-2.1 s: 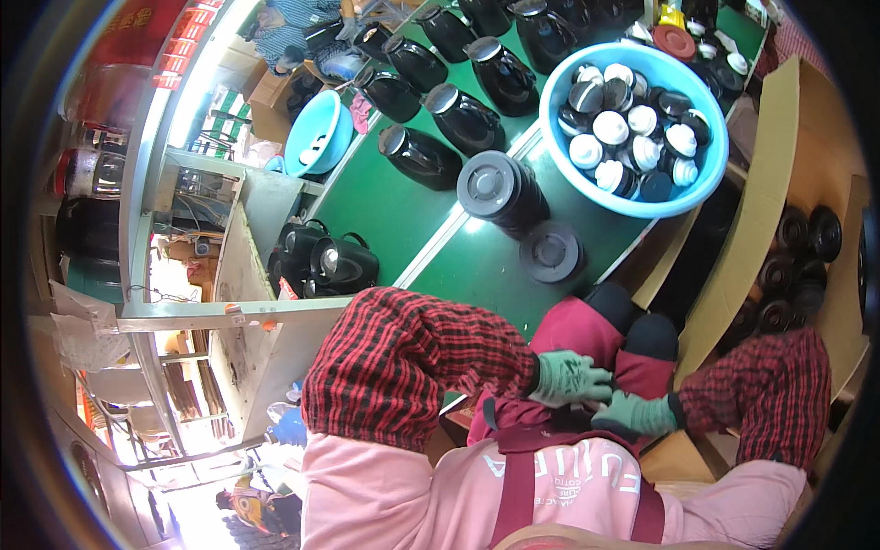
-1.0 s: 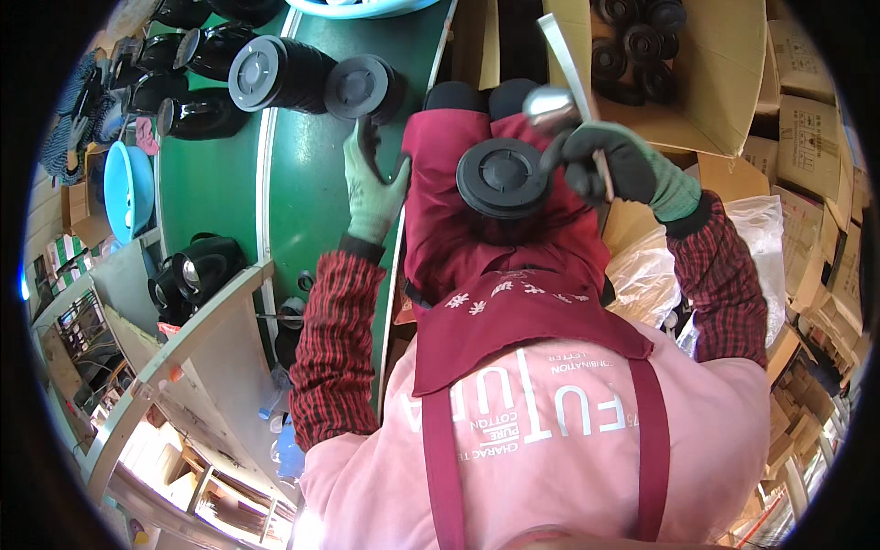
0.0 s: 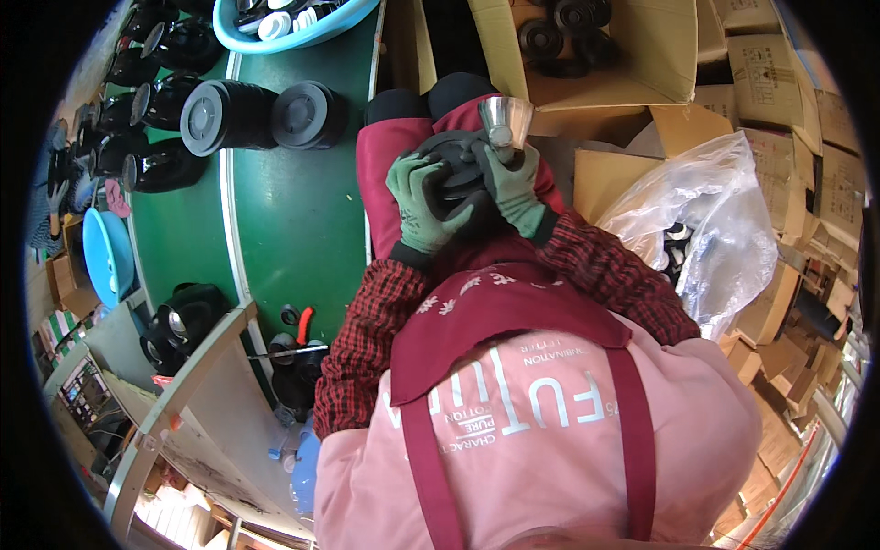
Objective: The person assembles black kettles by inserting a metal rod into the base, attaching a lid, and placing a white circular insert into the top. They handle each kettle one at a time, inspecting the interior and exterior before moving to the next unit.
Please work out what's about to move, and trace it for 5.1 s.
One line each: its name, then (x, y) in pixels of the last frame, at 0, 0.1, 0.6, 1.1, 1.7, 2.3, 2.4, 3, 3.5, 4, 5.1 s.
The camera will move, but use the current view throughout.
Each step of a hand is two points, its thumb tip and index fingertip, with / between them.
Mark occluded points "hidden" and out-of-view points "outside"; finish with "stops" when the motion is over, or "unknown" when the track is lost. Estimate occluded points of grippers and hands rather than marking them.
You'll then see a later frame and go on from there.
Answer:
black kettle: (458, 186) (457, 184) (461, 185) (461, 185) (461, 185) (461, 185) (461, 185) (461, 185) (461, 185) (461, 185) (474, 208)
metal T-handle wrench: (505, 124) (493, 120) (485, 98) (438, 123) (442, 134) (450, 163) (448, 160) (455, 169) (465, 184) (440, 134) (290, 196)
left hand: (467, 200)/(442, 163) (466, 197)/(439, 161) (392, 189)/(337, 167) (435, 136)/(417, 131) (448, 169)/(428, 129) (446, 190)/(438, 148) (455, 187)/(445, 145) (449, 206)/(457, 161) (444, 192)/(476, 171) (406, 160)/(411, 120) (459, 180)/(463, 147)
right hand: (472, 145)/(483, 140) (469, 140)/(477, 134) (501, 151)/(508, 155) (457, 117)/(453, 106) (456, 126)/(450, 114) (492, 174)/(504, 160) (488, 174)/(499, 161) (478, 197)/(503, 191) (493, 232)/(485, 227) (474, 114)/(465, 130) (491, 199)/(480, 171)

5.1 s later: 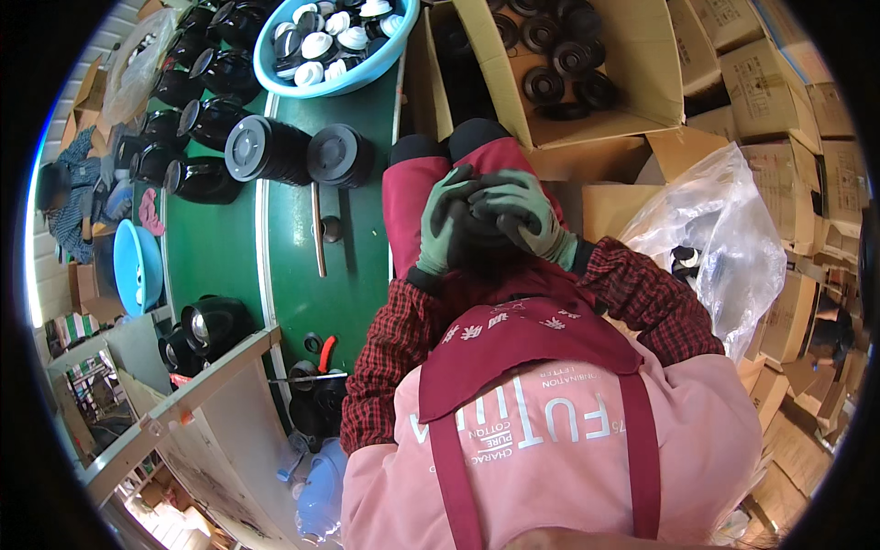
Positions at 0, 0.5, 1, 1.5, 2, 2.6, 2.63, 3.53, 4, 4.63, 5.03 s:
black kettle: (481, 234) (480, 228) (379, 232) (357, 295) (353, 299) (351, 297) (350, 298) (331, 311) (342, 304) (267, 306) (241, 233)
left hand: (466, 207)/(470, 180) (435, 180)/(451, 180) (311, 241)/(326, 214) (346, 327)/(323, 330) (386, 321)/(341, 303) (387, 309)/(323, 297) (387, 310)/(323, 298) (381, 322)/(300, 315) (395, 317)/(305, 309) (290, 322)/(237, 330) (265, 236)/(225, 248)
right hand: (496, 224)/(484, 199) (500, 178)/(488, 175) (458, 268)/(429, 193) (378, 290)/(368, 252) (373, 294)/(366, 265) (351, 286)/(341, 258) (352, 287)/(341, 259) (363, 300)/(330, 298) (360, 288)/(344, 273) (342, 229)/(331, 213) (369, 80)/(364, 64)

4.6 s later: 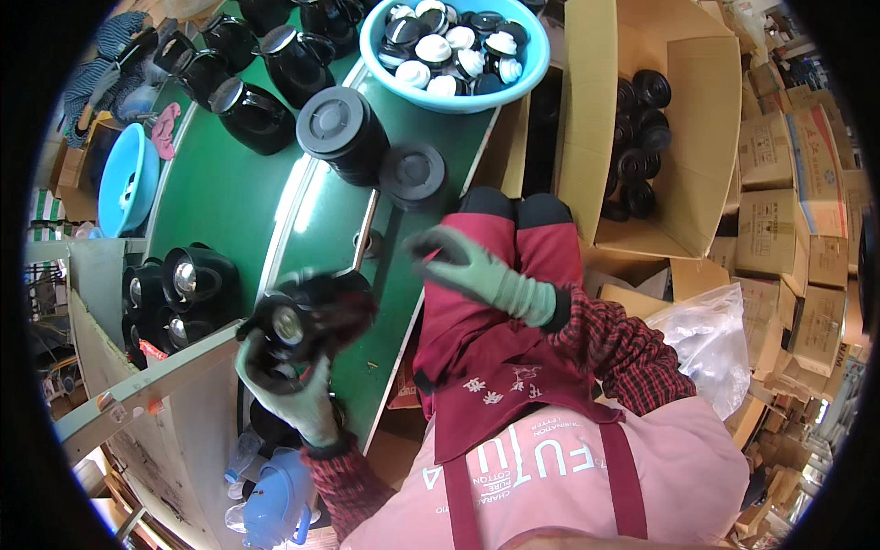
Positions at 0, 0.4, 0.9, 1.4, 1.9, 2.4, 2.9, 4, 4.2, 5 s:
black kettle: (311, 320) (282, 212) (282, 208) (274, 207) (303, 209) (256, 171) (243, 161) stops
white round stopper: hidden hidden hidden (358, 207) (278, 199) (218, 162) (206, 145) stops
black kettle: (201, 275) (201, 275) (201, 275) (201, 275) (201, 275) (201, 275) (201, 275) (397, 258) (466, 246) (465, 313)
left hand: (324, 342)/(258, 331) (305, 226)/(254, 218) (308, 218)/(254, 209) (369, 259)/(290, 220) (297, 220)/(262, 173) (244, 183)/(212, 130) (209, 162)/(170, 122) (352, 355)/(322, 323) (392, 337)/(382, 310) (418, 381)/(412, 319)
right hand: (420, 266)/(409, 242) (482, 119)/(483, 100) (444, 99)/(452, 70) (385, 228)/(369, 167) (448, 256)/(438, 222) (508, 265)/(503, 249) (490, 274)/(482, 262) (467, 313)/(452, 281) (535, 300)/(545, 260) (535, 352)/(523, 279)

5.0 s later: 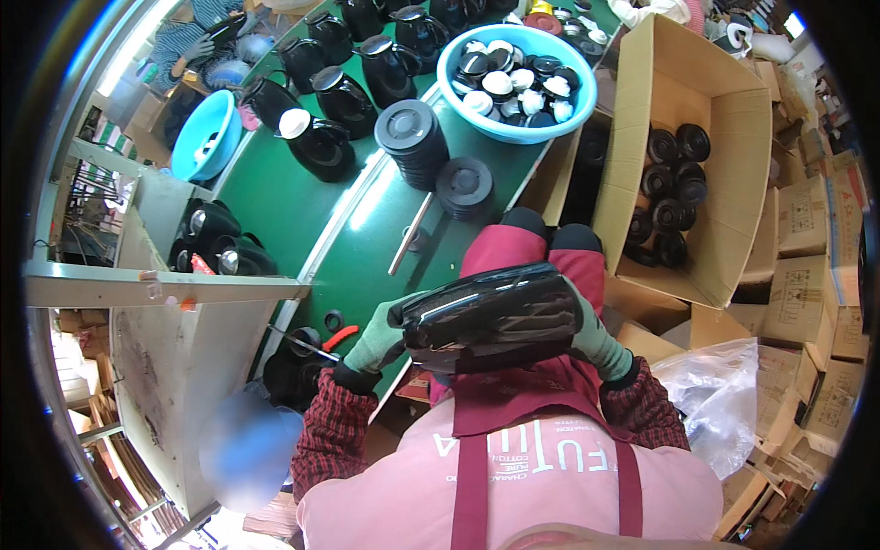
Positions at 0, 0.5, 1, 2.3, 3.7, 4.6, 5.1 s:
black kettle: (488, 319) (497, 323) (518, 305) (422, 293) (494, 299) (488, 312) (501, 294)
black round base cap: (463, 183) (463, 183) (463, 183) (490, 220) hidden hidden hidden
left hand: (430, 339)/(438, 295) (427, 338)/(430, 282) (436, 316)/(441, 253) (434, 329)/(430, 298) (426, 292)/(421, 258) (452, 313)/(444, 263) (453, 291)/(447, 253)
right hand: (539, 343)/(540, 278) (545, 332)/(540, 267) (542, 322)/(537, 261) (480, 251)/(477, 179) (533, 267)/(520, 226) (532, 274)/(514, 250) (568, 257)/(534, 235)

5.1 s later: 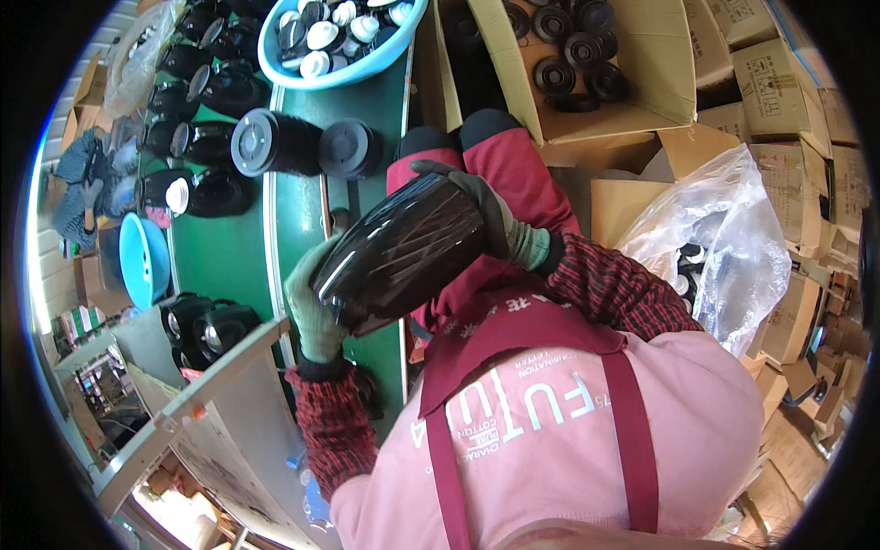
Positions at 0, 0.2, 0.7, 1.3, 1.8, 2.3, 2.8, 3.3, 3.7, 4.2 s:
metal T-handle wrench: (331, 216) (331, 216) (331, 216) (331, 216) (331, 216) (331, 216) (333, 218) (461, 167) (461, 153) (470, 167)
black kettle: (401, 254) (419, 235) (468, 233) (467, 235) (456, 234) (493, 188) (480, 215) stops
left hand: (360, 276)/(340, 239) (371, 259)/(356, 213) (484, 274)/(432, 249) (492, 262)/(420, 238) (478, 286)/(433, 249) (387, 269)/(353, 247) (348, 234)/(327, 217) (441, 184)/(454, 141) (453, 181)/(441, 140) (455, 201)/(451, 161)
right hand: (460, 169)/(418, 164) (476, 196)/(450, 170) (483, 237)/(491, 183) (469, 249)/(460, 199) (477, 237)/(461, 190) (529, 116)/(484, 107) (468, 141)/(443, 134) (518, 129)/(478, 144) (503, 85)/(469, 90) (482, 88)/(463, 115)

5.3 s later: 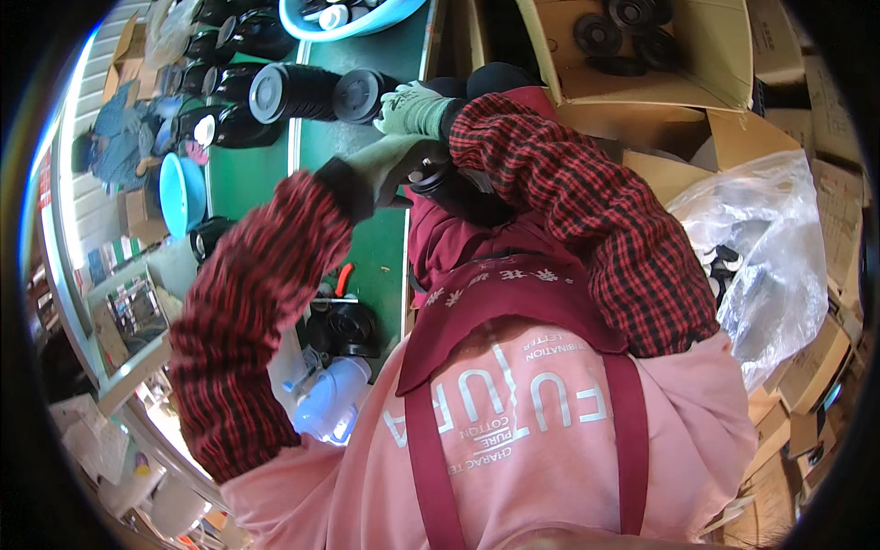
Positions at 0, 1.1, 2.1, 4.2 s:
metal T-handle wrench: (421, 169) (426, 164) (479, 22) (347, 69)
black kettle: (465, 195) (465, 195) (470, 163) (381, 177)
black round base cap: (432, 177) (450, 182) (471, 153) (375, 163)
left hand: (407, 199)/(448, 159) (424, 175)/(418, 155) (457, 187)/(423, 127) (359, 213)/(353, 160)
right hand: (378, 128)/(386, 121) (401, 135)/(418, 133) (513, 33)/(516, 40) (393, 114)/(371, 115)

